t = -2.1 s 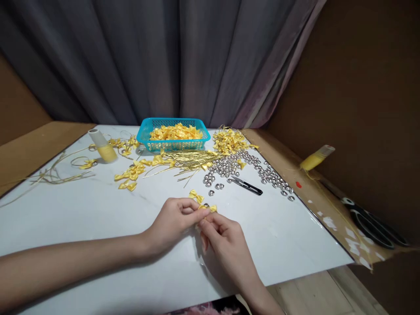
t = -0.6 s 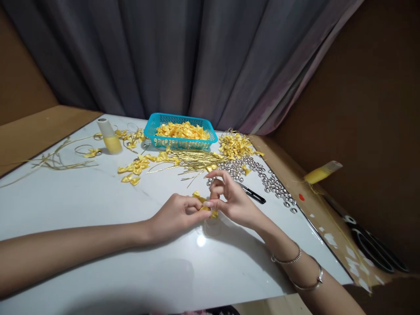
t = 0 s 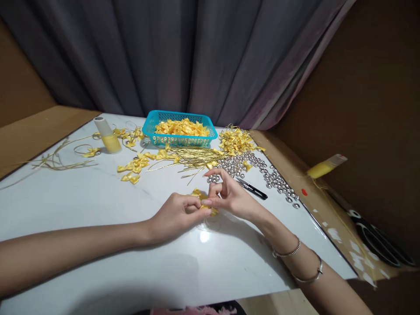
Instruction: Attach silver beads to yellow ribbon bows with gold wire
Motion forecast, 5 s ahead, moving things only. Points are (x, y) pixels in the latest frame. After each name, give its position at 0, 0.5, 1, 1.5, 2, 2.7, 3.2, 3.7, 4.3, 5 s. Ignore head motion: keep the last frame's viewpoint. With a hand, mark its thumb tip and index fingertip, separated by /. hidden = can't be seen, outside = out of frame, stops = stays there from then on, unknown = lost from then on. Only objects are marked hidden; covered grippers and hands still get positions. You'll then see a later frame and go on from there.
yellow ribbon bow with silver bead and gold loop: (209, 209) (210, 212) (211, 222) (211, 228) (212, 218) (212, 217) (211, 217) (213, 220) stops
needle with thin yellow thread: (207, 200) (214, 199) (266, 156) (265, 160) (244, 161) (219, 208) (214, 197) stops
left hand: (210, 210)/(202, 222) (213, 214)/(210, 221) (216, 225)/(205, 234) (214, 232)/(206, 239) (215, 221)/(210, 227) (216, 219)/(209, 224) (215, 219)/(208, 225) (217, 219)/(212, 226) (215, 211)/(216, 221) (215, 212)/(215, 215)
right hand: (204, 202)/(207, 179) (213, 186)/(220, 170) (265, 154)/(282, 147) (261, 156)/(278, 150) (244, 159)/(250, 154) (220, 208)/(228, 223) (212, 190)/(224, 202) (210, 190)/(223, 204) (210, 184)/(219, 201) (218, 179)/(216, 192)

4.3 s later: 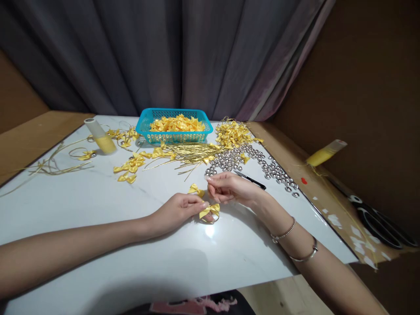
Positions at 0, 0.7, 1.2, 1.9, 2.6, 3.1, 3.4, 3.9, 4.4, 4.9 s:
yellow ribbon bow with silver bead and gold loop: (210, 211) (210, 211) (207, 222) (206, 215) (201, 213) (202, 213) (202, 213) stops
black thread snips: (251, 180) (251, 180) (251, 180) (269, 198) (224, 222) (218, 222) (217, 221) (216, 219) stops
needle with thin yellow thread: (209, 189) (211, 191) (227, 195) stops
left hand: (210, 204)/(212, 215) (210, 206)/(211, 209) (212, 214)/(209, 218) (209, 207)/(210, 210) (208, 204)/(212, 206) stops
right hand: (204, 179)/(214, 195) (210, 172)/(210, 186) (239, 170)/(243, 172) (274, 200)/(264, 197) (219, 225)/(214, 225) (212, 222)/(207, 216) (211, 221)/(206, 218) (212, 220)/(211, 228) stops

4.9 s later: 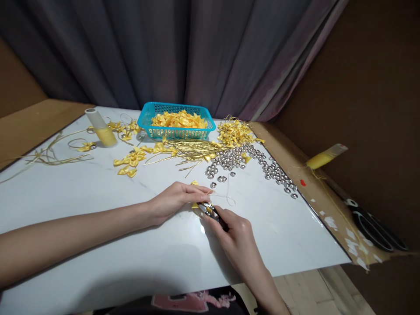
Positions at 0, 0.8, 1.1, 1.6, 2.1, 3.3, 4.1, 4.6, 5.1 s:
yellow ribbon bow with silver bead and gold loop: (199, 207) (197, 206) (195, 208) (196, 209) (201, 215) (204, 201) (221, 193) (200, 191) (197, 191)
black thread snips: (214, 215) (214, 213) (216, 217) (251, 208) stops
left hand: (209, 198)/(213, 201) (209, 199)/(213, 200) (208, 193)/(212, 196) (196, 206)/(197, 201) (196, 215)/(196, 216) (206, 198)/(203, 204) (206, 199)/(212, 198) (202, 182)/(208, 180) (198, 184)/(196, 186)
right hand: (210, 216)/(208, 224) (211, 215)/(212, 227) (210, 217)/(213, 229) (247, 208)/(247, 202) (222, 221)/(218, 211) (219, 216)/(207, 210) (225, 205)/(233, 183) (208, 215)/(214, 187) (213, 210)/(214, 190)

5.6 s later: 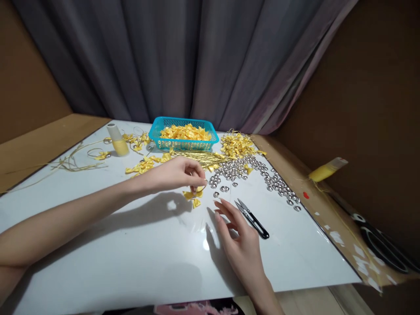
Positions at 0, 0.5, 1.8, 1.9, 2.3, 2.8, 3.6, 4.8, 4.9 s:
yellow ribbon bow with silver bead and gold loop: (198, 190) (248, 139) hidden hidden hidden hidden hidden hidden hidden
needle with thin yellow thread: (231, 194) (231, 194) (231, 194) (231, 194) (231, 194) (231, 194) (231, 194) (231, 194) (236, 210)
left hand: (208, 183)/(205, 184) (254, 134)/(251, 135) (172, 275)/(173, 272) (173, 274)/(180, 268) (176, 253)/(192, 251) (177, 246)/(195, 243) (178, 238)/(198, 228) (181, 237)/(200, 231) (181, 237)/(199, 231)
right hand: (219, 215)/(218, 201) (234, 218)/(228, 203) (212, 227)/(203, 225) (209, 227)/(201, 225) (208, 231)/(198, 221) (208, 231)/(198, 222) (209, 228)/(202, 207) (206, 301)/(200, 243) (212, 306)/(202, 249)

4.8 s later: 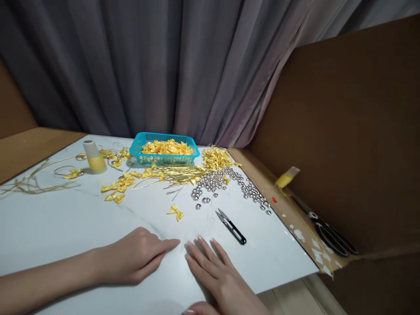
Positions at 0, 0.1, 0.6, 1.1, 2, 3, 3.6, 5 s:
needle with thin yellow thread: (210, 216) (210, 217) (207, 242) (198, 227) (183, 203) (185, 206) (185, 216) (186, 212)
left hand: (162, 252)/(181, 244) (163, 252)/(181, 244) (161, 253)/(181, 244) (161, 253)/(180, 245) (184, 209)/(188, 217) (181, 203)/(185, 206) (185, 219)/(184, 222) (184, 209)/(183, 216)
right hand: (188, 314)/(181, 256) outside/(183, 261) (203, 314)/(191, 302) unknown

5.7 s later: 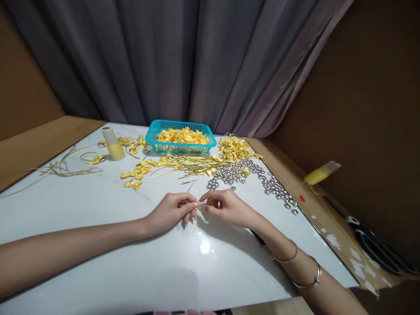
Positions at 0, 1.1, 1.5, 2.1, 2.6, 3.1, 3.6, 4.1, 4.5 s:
right hand: (206, 206)/(198, 205) (215, 205)/(204, 207) (216, 209)/(205, 210) (209, 208)/(200, 206) (206, 206)/(199, 211) (205, 206)/(198, 212) (202, 206)/(199, 214) (202, 209)/(204, 216) (203, 209)/(204, 216)

